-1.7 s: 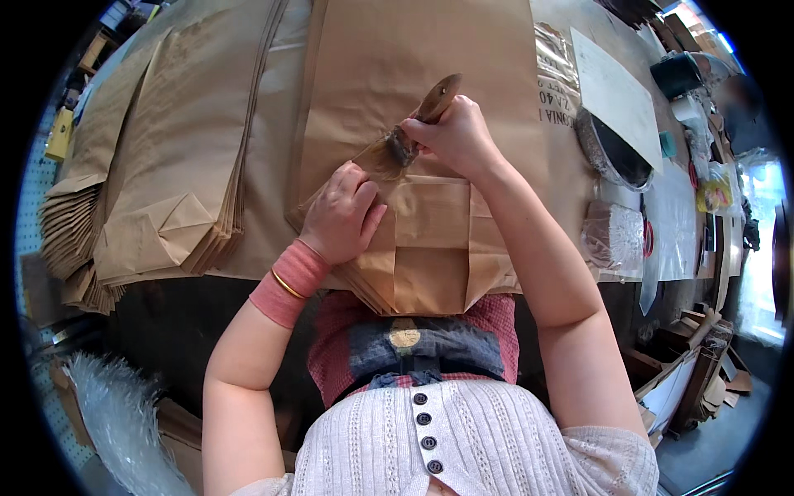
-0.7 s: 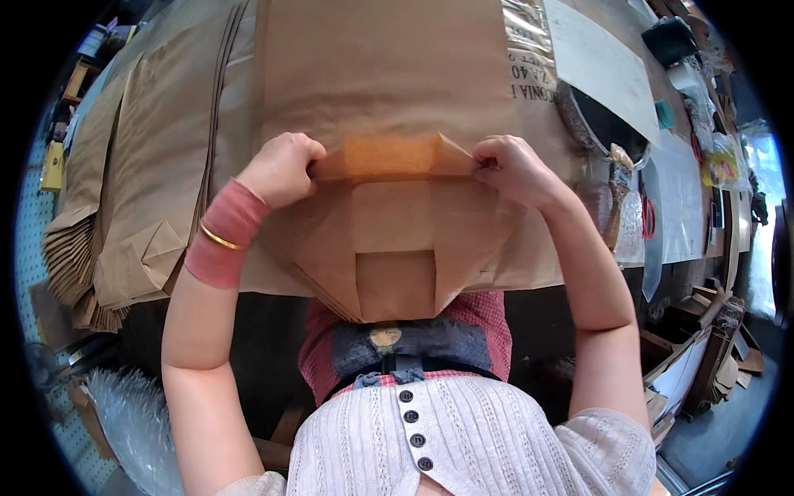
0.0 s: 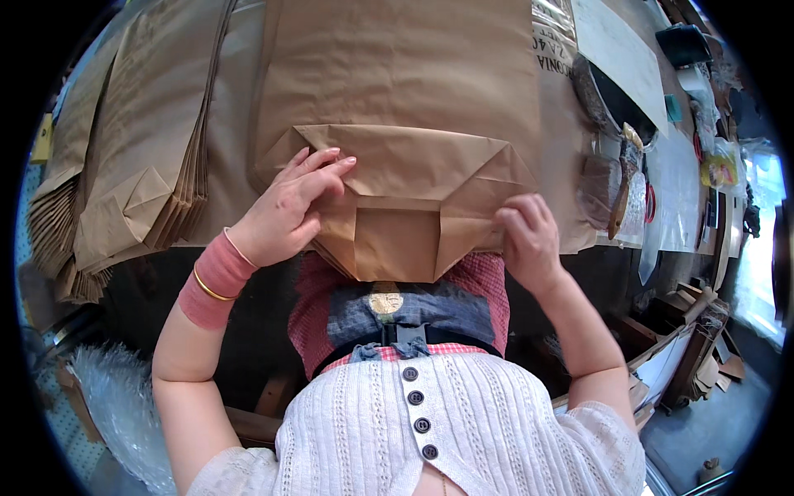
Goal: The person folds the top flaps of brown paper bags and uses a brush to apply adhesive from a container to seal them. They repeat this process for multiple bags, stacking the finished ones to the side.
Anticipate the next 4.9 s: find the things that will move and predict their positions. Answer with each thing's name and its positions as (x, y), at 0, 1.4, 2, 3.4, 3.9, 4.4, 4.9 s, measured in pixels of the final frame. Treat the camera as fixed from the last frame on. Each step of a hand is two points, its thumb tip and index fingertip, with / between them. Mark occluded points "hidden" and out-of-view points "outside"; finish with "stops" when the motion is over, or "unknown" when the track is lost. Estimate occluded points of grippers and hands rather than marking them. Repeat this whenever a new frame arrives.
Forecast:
brown paper bag: (399, 118) (393, 88) (403, 31) (151, 112) stops
brown paper bag: hidden hidden (420, 233) (386, 96) (387, 98) (388, 104) (401, 102)
left hand: (314, 215)/(345, 195) (371, 192)/(380, 129) (413, 149)/(410, 126) (314, 126)/(306, 110) (344, 190)/(355, 132) (299, 144)/(315, 99) (347, 119)/(330, 94)
right hand: (498, 232)/(488, 203) (397, 200)/(403, 133) (496, 156)/(505, 117) (475, 131)/(478, 118) (410, 191)/(405, 132) (471, 139)/(469, 118) (468, 126)/(470, 111)

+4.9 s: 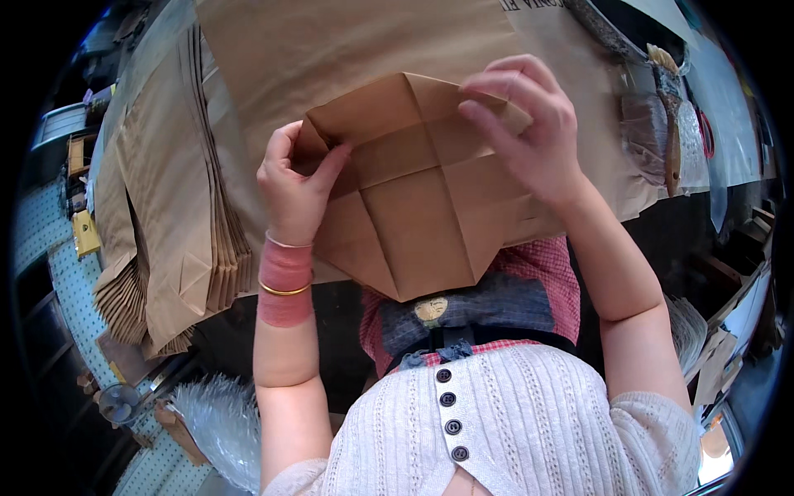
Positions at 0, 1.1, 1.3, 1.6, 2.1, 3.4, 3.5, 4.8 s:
brown paper bag: (391, 105) (367, 111) (362, 123) (365, 127) (374, 139) (374, 129) (380, 129) (378, 85)
left hand: (341, 146)/(314, 128) (298, 139)/(302, 139) (299, 143)/(304, 142) (304, 141)/(309, 140) (299, 165)/(310, 149) (335, 98)/(329, 91) (350, 129)/(345, 124) (357, 214)/(343, 182)
right hand: (460, 112)/(455, 95) (341, 153)/(352, 148) (327, 144)/(333, 133) (343, 195)/(349, 188) (351, 181)/(354, 175) (426, 234)/(405, 174) (446, 235)/(423, 171) (592, 134)/(568, 106)

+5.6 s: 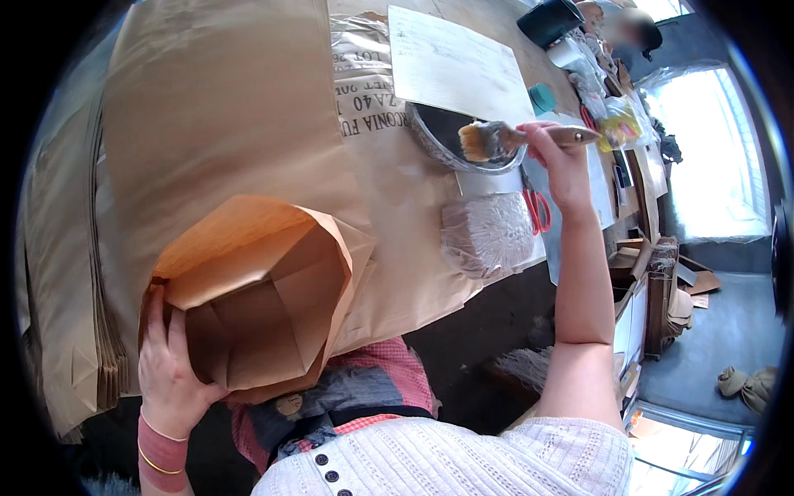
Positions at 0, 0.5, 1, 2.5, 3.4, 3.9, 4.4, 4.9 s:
wooden-handled glue brush: (524, 138) (528, 134) (230, 300) (248, 314) (305, 209) (287, 221) (305, 336) (330, 383)
brown paper bag: (236, 186) (224, 213) (209, 242) (239, 243) (218, 265) (236, 243) (243, 237) (246, 234)
left hand: (216, 368)/(180, 297) (231, 364)/(181, 267) (246, 354)/(189, 260) (215, 285)/(203, 280) (231, 301)/(222, 272) (240, 318)/(215, 270) (228, 283)/(217, 235) (226, 276)/(215, 231)
right hand: (522, 133)/(516, 137) (557, 123)/(546, 121) (214, 293)/(220, 296) (240, 304)/(245, 306) (339, 208)/(304, 199) (324, 211)/(290, 204) (320, 323)/(306, 312) (331, 390)/(318, 380)

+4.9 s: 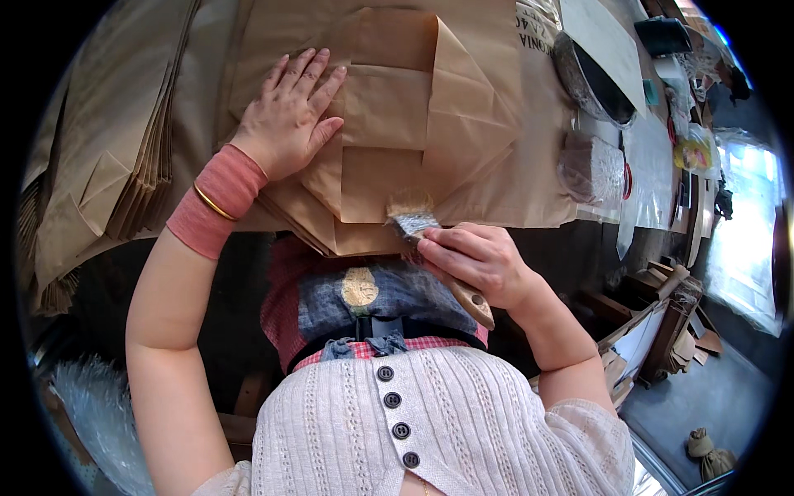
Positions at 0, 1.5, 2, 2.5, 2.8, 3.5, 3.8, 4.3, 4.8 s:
wooden-handled glue brush: (437, 254) (427, 281) (473, 61) (357, 49) (432, 14) (609, 153) stops
brown paper bag: (378, 81) (383, 90) (375, 71) (369, 62) (375, 46) (371, 56) (373, 59) (374, 88) (375, 72)
left hand: (335, 117)/(342, 68) (327, 93)/(339, 69) (317, 128)/(334, 99) (320, 130)/(312, 108) (320, 122)/(315, 100) (293, 84)/(301, 58) (285, 120)/(294, 99) (281, 183)/(318, 163) (297, 155)/(292, 149)
right hand: (429, 265)/(426, 247) (431, 284)/(427, 260) (465, 55)/(466, 52) (352, 40)/(358, 46) (412, 19)/(415, 15) (474, 108)/(472, 91) (472, 148)/(457, 121) (482, 209)/(472, 183) (454, 166)/(461, 161)

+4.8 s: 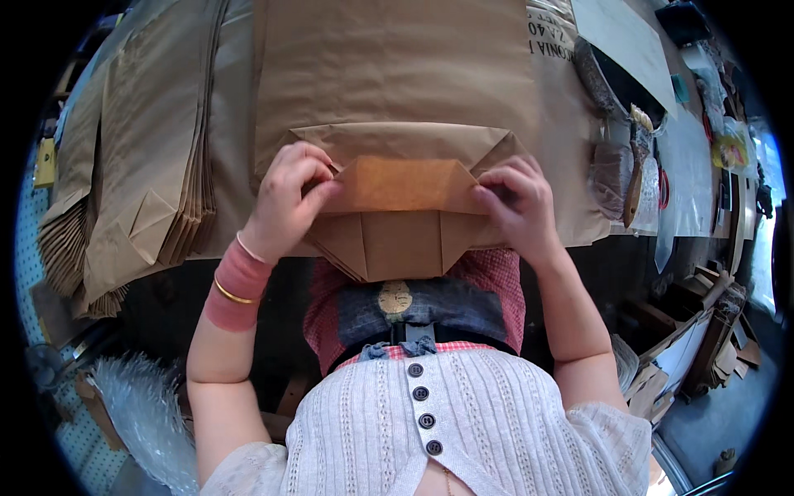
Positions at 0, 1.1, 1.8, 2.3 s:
brown paper bag: (397, 99) (398, 80) (99, 137) (136, 164)
left hand: (328, 187)/(323, 183) (379, 191)/(366, 123) (94, 224)/(90, 195) (160, 275)/(150, 214)
right hand: (479, 190)/(486, 184) (444, 191)/(465, 126) (450, 133)/(441, 125) (497, 142)/(497, 116)

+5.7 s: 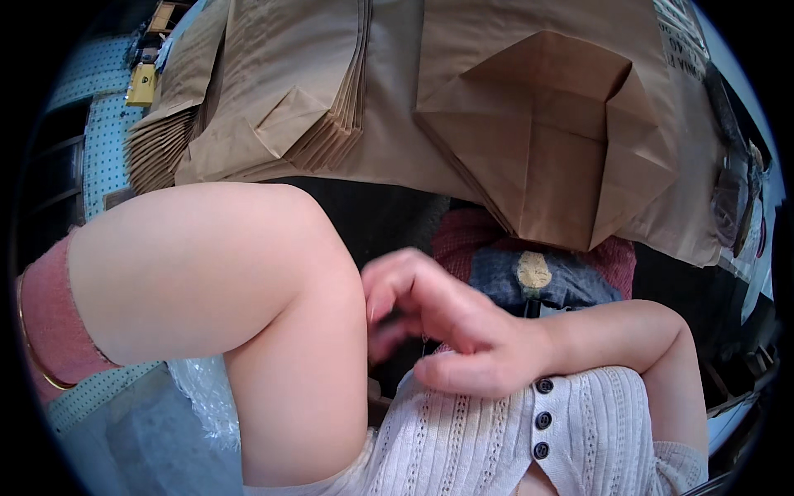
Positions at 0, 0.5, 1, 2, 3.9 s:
brown paper bag: (546, 99) (546, 99) (546, 99) (567, 62) (556, 70)
right hand: (431, 377)/(385, 340) (433, 378)/(392, 343) (607, 172)/(611, 127) (626, 113)/(625, 101) (530, 116)/(539, 112)

